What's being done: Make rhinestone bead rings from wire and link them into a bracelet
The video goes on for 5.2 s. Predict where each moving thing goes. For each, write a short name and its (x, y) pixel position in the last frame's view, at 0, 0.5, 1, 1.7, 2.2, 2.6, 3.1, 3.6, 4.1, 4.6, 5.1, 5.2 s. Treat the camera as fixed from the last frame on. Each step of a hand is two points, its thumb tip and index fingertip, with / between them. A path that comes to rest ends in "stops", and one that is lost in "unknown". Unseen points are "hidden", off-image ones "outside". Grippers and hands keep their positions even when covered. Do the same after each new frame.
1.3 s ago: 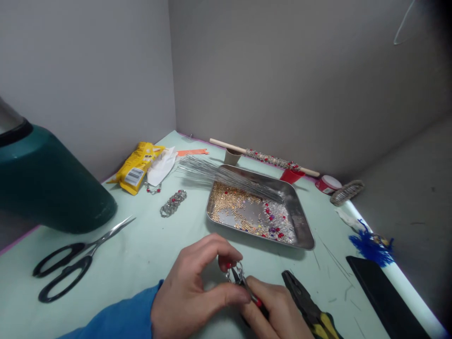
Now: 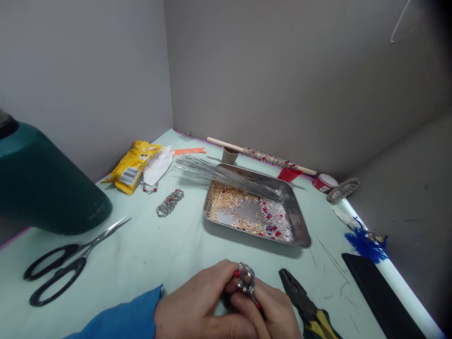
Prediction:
wire ring with red and clear beads: (244, 277) (251, 289) (253, 279) (240, 279) (236, 280) (245, 290) (235, 276) (232, 273) (228, 263) (220, 243) (230, 266) (232, 263)
black and red round-nose pliers: (255, 301) hidden hidden (253, 300) (255, 302) (263, 305) (249, 300) (226, 309) (234, 291) (227, 295) (220, 299) (220, 299)
left hand: (255, 329)/(251, 303) (257, 330)/(250, 311) (257, 333)/(250, 289) (239, 290)/(248, 272) (244, 298)/(246, 272) (239, 293)/(243, 277) (240, 292)/(241, 262) (233, 282)/(235, 255) (235, 275)/(236, 246) (222, 234)/(224, 247) (228, 247)/(229, 263) (226, 244)/(228, 257)

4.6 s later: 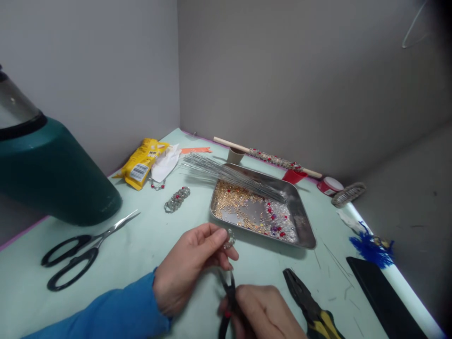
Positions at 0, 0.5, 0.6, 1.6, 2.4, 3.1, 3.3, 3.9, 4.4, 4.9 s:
wire ring with red and clear beads: (228, 239) (238, 261) (239, 259) (236, 265) (251, 253) (238, 257) (235, 262) (235, 267) (232, 274) (228, 270)
left hand: (230, 230)/(232, 243) (236, 243)/(236, 259) (235, 240)/(236, 253) (238, 254)/(235, 247) (222, 232)/(244, 225) (208, 213)/(244, 223) (209, 217)/(249, 227) (209, 221)/(257, 232) (209, 223)/(259, 237) (264, 329)/(254, 316)

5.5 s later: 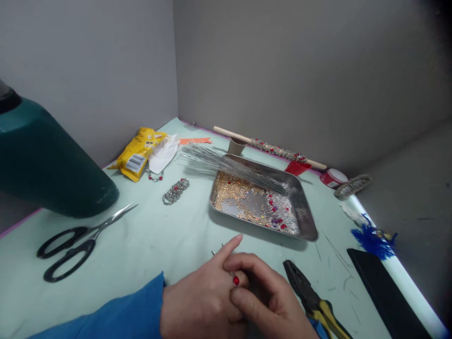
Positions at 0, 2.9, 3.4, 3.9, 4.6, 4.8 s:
wire ring with red and clear beads: (235, 279) (213, 195) (222, 212) (222, 213) (227, 230) (228, 229)
black and red round-nose pliers: (213, 253) hidden (228, 271) (238, 269) (253, 266) (254, 263)
left hand: (251, 319)/(243, 333) (223, 201)/(231, 163) (217, 189)/(235, 185) (196, 180)/(232, 179) (195, 181)/(243, 194) (196, 185)/(247, 195)

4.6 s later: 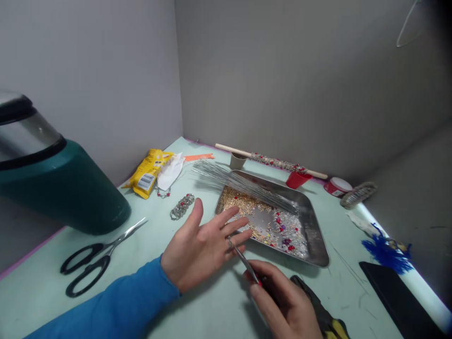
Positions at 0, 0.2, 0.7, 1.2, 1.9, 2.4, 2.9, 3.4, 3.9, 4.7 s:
left hand: (200, 198)/(244, 209) (200, 203)/(247, 210) (203, 200)/(248, 213) (208, 211)/(250, 214) (200, 200)/(242, 211) (202, 202)/(243, 217) (204, 203)/(245, 216) stops

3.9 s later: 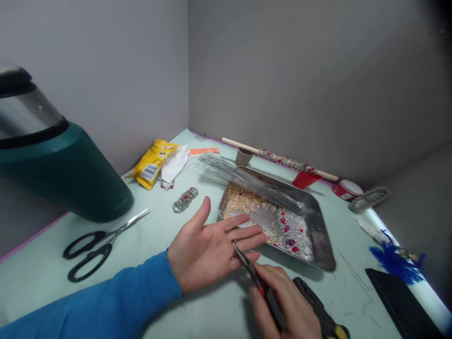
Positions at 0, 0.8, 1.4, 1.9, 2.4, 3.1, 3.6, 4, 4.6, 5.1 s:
wire ring with red and clear beads: (235, 247) (235, 247) (235, 250) (235, 248) (234, 246) (229, 241) (247, 283) (255, 287) (255, 286) (279, 270)
black and red round-nose pliers: (261, 286) (261, 287) (262, 290) (262, 288) (262, 286) (248, 333) stops
left hand: (211, 198)/(254, 217) (211, 199)/(254, 217) (217, 203)/(257, 218) (215, 200)/(256, 217) (218, 214)/(259, 213) (202, 193)/(251, 206) (224, 219)/(283, 247) (223, 219)/(285, 251) (224, 217)/(280, 247) (219, 210)/(277, 241)

